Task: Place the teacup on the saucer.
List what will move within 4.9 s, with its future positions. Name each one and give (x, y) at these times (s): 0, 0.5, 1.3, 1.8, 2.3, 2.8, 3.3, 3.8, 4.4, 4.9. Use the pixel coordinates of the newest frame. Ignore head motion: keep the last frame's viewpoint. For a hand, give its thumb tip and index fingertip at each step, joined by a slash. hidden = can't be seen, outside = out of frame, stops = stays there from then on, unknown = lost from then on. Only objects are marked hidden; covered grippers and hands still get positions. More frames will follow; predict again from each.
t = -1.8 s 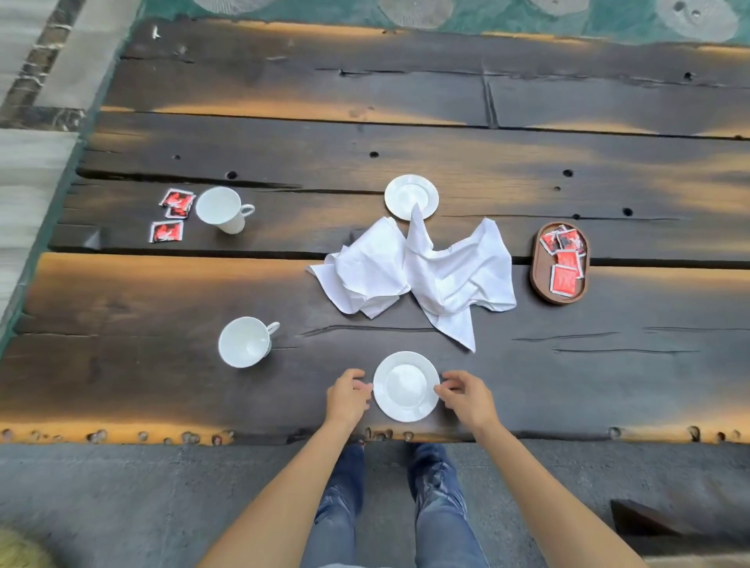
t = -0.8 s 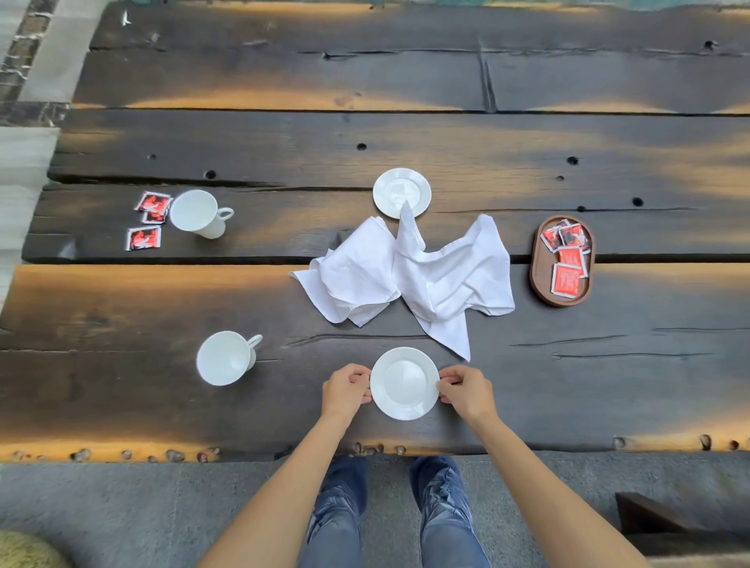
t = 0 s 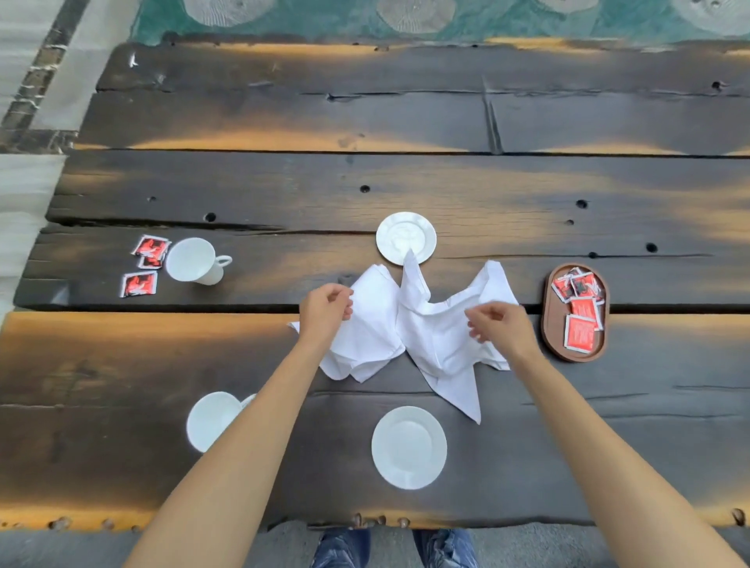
white saucer: (405, 238) (405, 238) (417, 228) stops
white teacup: (214, 420) (214, 420) (214, 420) (214, 420) (214, 420) (214, 420) (214, 420) (217, 421) (229, 417) (308, 411)
left hand: (341, 292)/(350, 295) (366, 250)/(367, 246) (382, 238)/(391, 231) (362, 247)/(363, 238) (275, 358)/(276, 337) (178, 458)/(159, 421) (183, 446)/(181, 424) (197, 445)/(198, 419) (208, 442)/(211, 412) (280, 429)/(291, 399)
right hand: (471, 315)/(471, 322) (440, 245)/(442, 240) (452, 239)/(444, 232) (458, 250)/(467, 238) (389, 342)/(398, 314) (280, 425)/(282, 402) (237, 405)/(242, 389) (237, 409)/(241, 403) (254, 406)/(254, 404) (336, 408)/(332, 408)

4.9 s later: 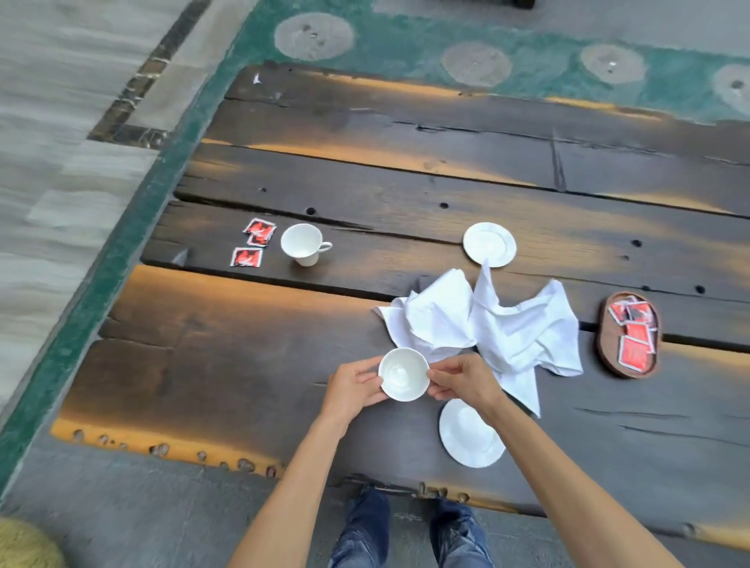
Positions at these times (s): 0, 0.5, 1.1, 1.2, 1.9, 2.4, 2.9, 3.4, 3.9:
white teacup: (404, 375) (472, 406) (484, 423) stops
left hand: (382, 385)/(392, 362) (448, 411)/(457, 389) (463, 427)/(473, 405) (463, 428)/(470, 407) (460, 430)/(468, 409) (455, 419)/(459, 402) (420, 357)/(419, 348) (311, 270)/(304, 263) (282, 245)/(283, 239)
right hand: (429, 375)/(424, 376) (500, 413)/(494, 411) (511, 432)/(507, 429) (511, 434)/(507, 431) (512, 437)/(508, 434) (521, 425)/(521, 423) (502, 352)/(503, 350) (382, 263)/(386, 261) (317, 239)/(325, 236)

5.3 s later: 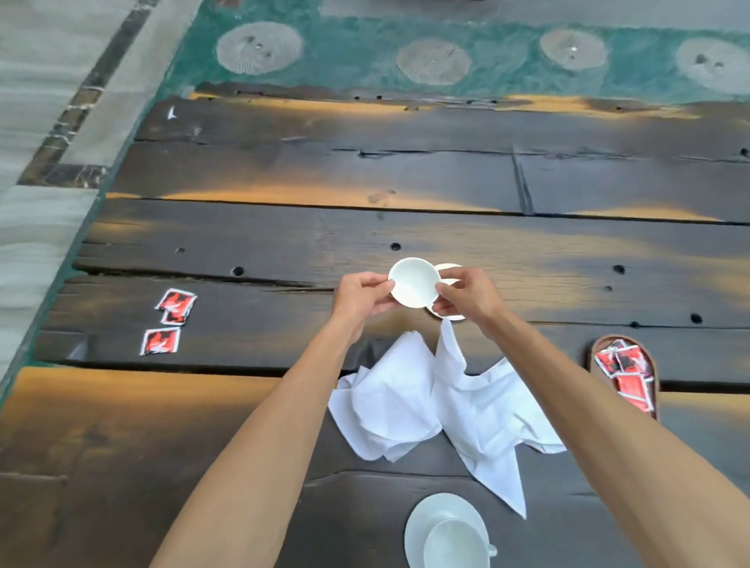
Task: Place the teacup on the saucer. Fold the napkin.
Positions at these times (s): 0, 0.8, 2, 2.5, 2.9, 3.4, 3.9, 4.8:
white teacup: (414, 283) (455, 273) (457, 281) stops
white cloth napkin: (387, 401) (387, 401) (387, 401) (387, 401) (387, 401) (385, 392) (387, 391) (326, 344)
left hand: (392, 289)/(392, 284) (435, 276)/(438, 273) (423, 271)/(418, 269) (404, 279)/(407, 272) (382, 376)/(377, 359) (388, 466)/(374, 447) (371, 432)/(366, 429) (289, 308)/(280, 316)
right hand: (443, 289)/(433, 278) (486, 275)/(474, 266) (497, 275)/(494, 264) (519, 279)/(516, 268) (444, 395)/(444, 383) (409, 459)/(408, 438) (397, 432)/(403, 435) (391, 322)/(411, 331)

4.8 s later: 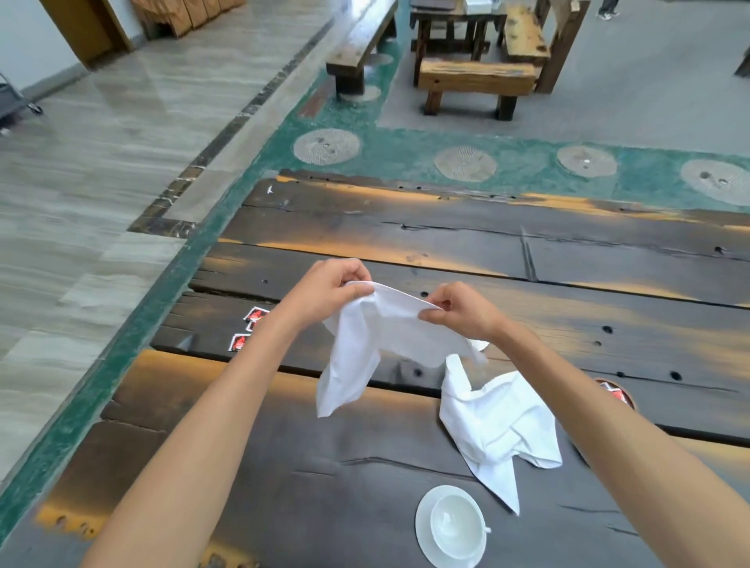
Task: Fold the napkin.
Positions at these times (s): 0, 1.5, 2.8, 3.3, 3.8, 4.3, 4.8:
white cloth napkin: (377, 331) (356, 289) (324, 429) stops
left hand: (370, 289)/(365, 292) (224, 225)/(230, 224) (209, 496)/(204, 502) (247, 366)/(250, 370) (276, 340)/(282, 332) (270, 334)/(275, 334) (274, 329)/(279, 322)
right hand: (421, 313)/(433, 322) (469, 228)/(468, 237) (415, 547)/(408, 549) (418, 387)/(420, 393) (419, 354)/(424, 347) (424, 354)/(426, 353) (409, 345)/(412, 340)

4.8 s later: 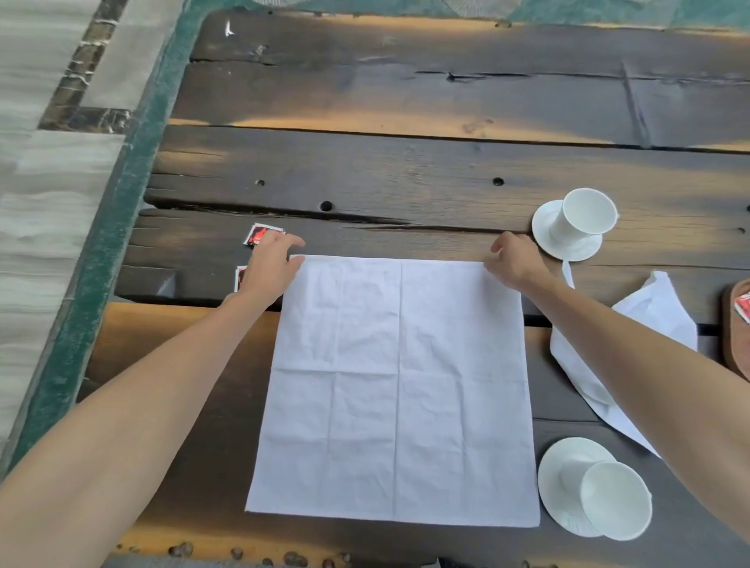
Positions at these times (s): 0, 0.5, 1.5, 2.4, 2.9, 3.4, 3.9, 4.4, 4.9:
white cloth napkin: (398, 383) (401, 381) (369, 348) (396, 323) (392, 337) (392, 344) (391, 345) (394, 348) (410, 352)
left hand: (296, 256)/(299, 244) (472, 260)/(481, 252) (365, 195)/(366, 195) (264, 287)/(274, 288) (251, 366)/(262, 366) (259, 374)/(280, 377) (327, 364)/(338, 361) (381, 429)/(381, 425) (358, 372)/(356, 381)
right hand: (495, 259)/(495, 251) (517, 349)/(529, 355) (505, 327)/(513, 327) (538, 329)/(513, 323) (521, 404)/(497, 395) (509, 424)/(483, 408) (440, 289)/(432, 290) (400, 286)/(402, 280) (460, 310)/(463, 311)

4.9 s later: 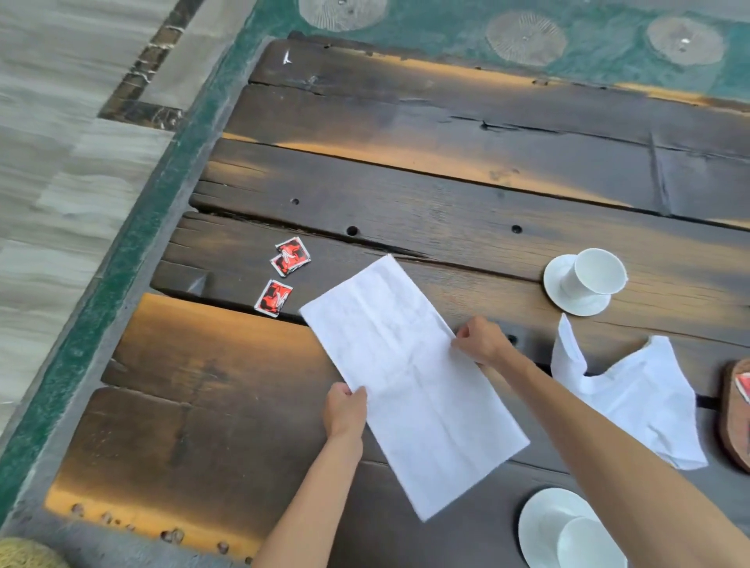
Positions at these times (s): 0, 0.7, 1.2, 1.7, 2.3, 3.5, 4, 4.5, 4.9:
white cloth napkin: (411, 381) (412, 384) (411, 372) (423, 327) (431, 344) (410, 403) (411, 404) (413, 429) (410, 437)
left hand: (360, 391)/(357, 400) (360, 389)/(364, 374) (353, 356)/(356, 354) (349, 319)/(355, 316) (358, 322)/(363, 320) (360, 363)/(355, 342) (364, 355)/(361, 346) (355, 399)/(364, 396) (330, 464)/(361, 467)
right hand: (464, 347)/(467, 349) (469, 376)/(461, 364) (486, 345)/(483, 344) (514, 313)/(508, 310) (529, 325)/(524, 320) (472, 374)/(481, 365) (464, 371)/(474, 363) (491, 424)/(479, 415) (486, 463)/(464, 452)

